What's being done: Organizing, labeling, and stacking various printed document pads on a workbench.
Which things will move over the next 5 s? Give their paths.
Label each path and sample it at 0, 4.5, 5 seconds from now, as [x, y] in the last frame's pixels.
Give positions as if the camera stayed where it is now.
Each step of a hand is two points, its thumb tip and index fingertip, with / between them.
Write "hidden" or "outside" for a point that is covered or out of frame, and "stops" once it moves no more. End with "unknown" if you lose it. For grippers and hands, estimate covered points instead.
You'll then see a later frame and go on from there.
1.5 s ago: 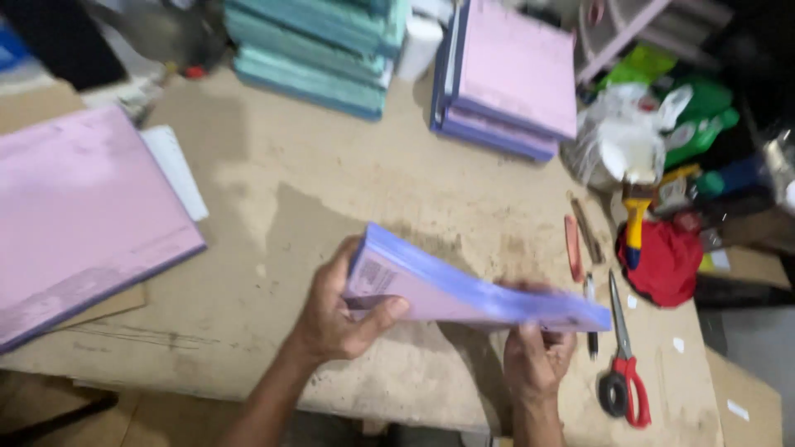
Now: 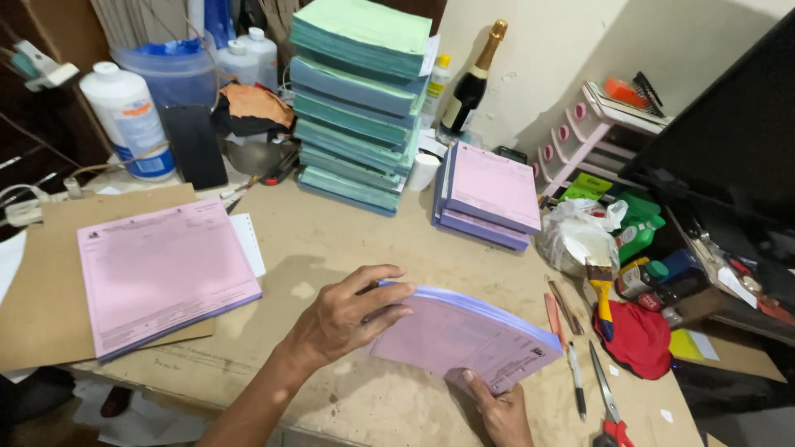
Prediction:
stack of pink printed forms: [462, 338] [453, 340] [447, 356]
left hand: [408, 313]/[409, 289] [395, 337]/[391, 303] [388, 332]/[391, 318]

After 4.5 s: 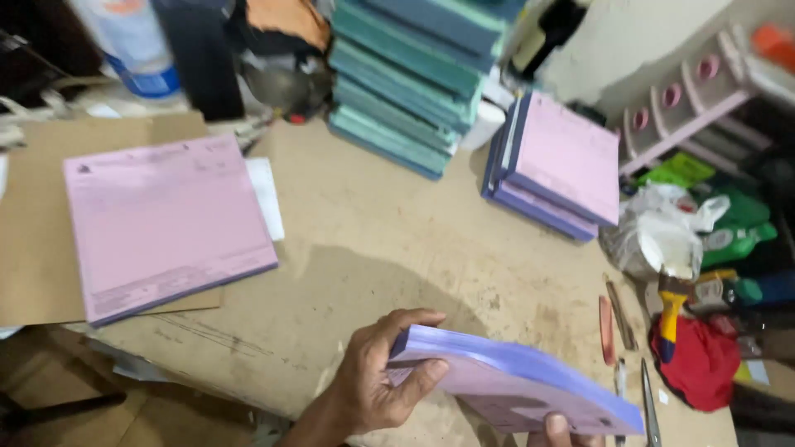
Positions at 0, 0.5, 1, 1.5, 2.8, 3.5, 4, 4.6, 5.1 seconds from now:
stack of pink printed forms: [515, 387] [520, 445] [522, 380] [479, 382] [477, 383] [440, 375] [467, 365] [467, 370] [465, 384]
left hand: [440, 367]/[437, 318] [443, 396]/[442, 354] [481, 422]/[468, 301] [449, 342]/[454, 311] [408, 346]/[458, 268] [389, 367]/[388, 338] [402, 352]/[395, 325] [393, 361]/[387, 316] [395, 381]/[394, 342]

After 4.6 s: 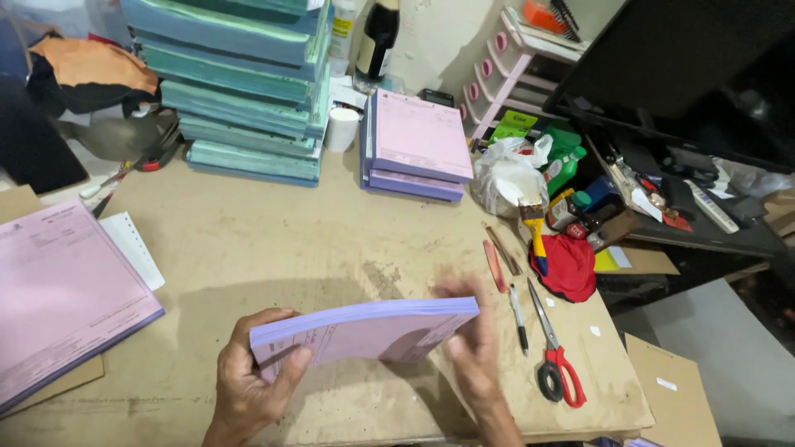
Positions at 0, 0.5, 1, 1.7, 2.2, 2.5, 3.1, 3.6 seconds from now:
stack of pink printed forms: [366, 333] [375, 350] [384, 314] [394, 249] [387, 248] stops
stack of pink printed forms: [52, 302] [52, 302] [52, 302] [52, 302] [12, 304] [29, 292] [179, 355] [388, 435]
left hand: [303, 353]/[286, 315] [301, 366]/[294, 334] [309, 318]/[304, 297] outside [4, 357]/outside outside [211, 417]/[146, 392] outside
right hand: [445, 337]/[468, 276] [433, 360]/[426, 352] [435, 381]/[420, 337] [422, 248]/[440, 251] [284, 354]/[289, 318] [318, 380]/[324, 346] [299, 386]/[276, 376] [438, 436]/[425, 415]

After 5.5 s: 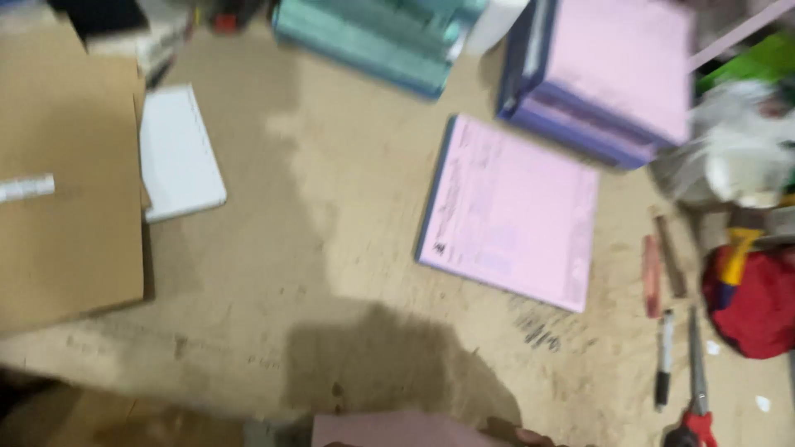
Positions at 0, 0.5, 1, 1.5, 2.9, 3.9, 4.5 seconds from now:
stack of pink printed forms: hidden hidden [450, 419] [433, 414] [493, 418] [518, 398] outside

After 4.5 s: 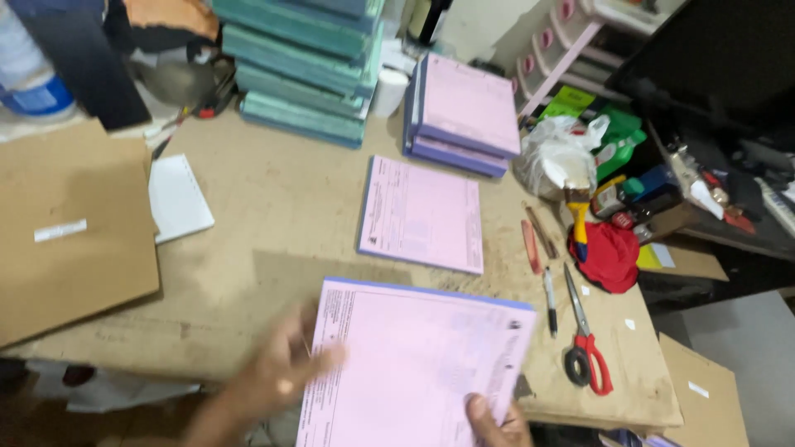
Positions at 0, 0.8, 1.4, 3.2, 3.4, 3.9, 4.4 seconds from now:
stack of pink printed forms: [416, 375] [447, 328] [399, 330] [478, 384] [448, 315] [424, 303] [441, 302]
left hand: [342, 350]/[347, 311] [352, 334]/[317, 301] [359, 340]/[352, 313] [381, 361]/[382, 297] [371, 311]/[374, 285] [349, 312]/[352, 282] [360, 313]/[357, 279]
right hand: [475, 398]/[467, 387] [508, 344]/[510, 324] [432, 325]/[447, 305] [526, 394]/[531, 396] [494, 342]/[492, 333] [470, 322]/[467, 311] [477, 324]/[475, 318]

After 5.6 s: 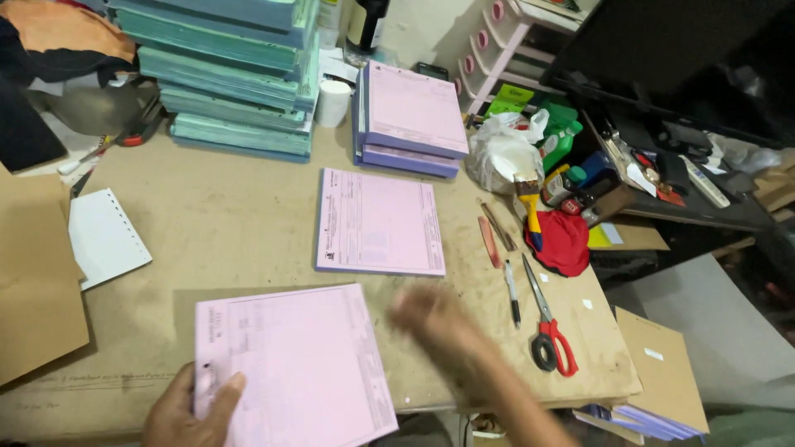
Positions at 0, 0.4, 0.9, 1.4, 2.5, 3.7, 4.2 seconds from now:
stack of pink printed forms: [380, 222] [374, 219] [373, 218] [374, 220] [316, 366] [268, 397] [271, 398]
stack of pink printed forms: [293, 370] [281, 375] [282, 370] [284, 378] [176, 438] hidden hidden
left hand: [239, 379]/[231, 360] [225, 382]/[218, 369] [227, 381]/[218, 369] [226, 385]/[222, 375] [132, 378]/[223, 363] [212, 388]/[196, 362] [214, 389]/[187, 357]
right hand: [403, 296]/[396, 315] [401, 231]/[438, 219] [400, 231]/[433, 231] [402, 229]/[440, 205] [373, 345]/[370, 342] [309, 374]/[324, 351] [315, 373]/[332, 350]

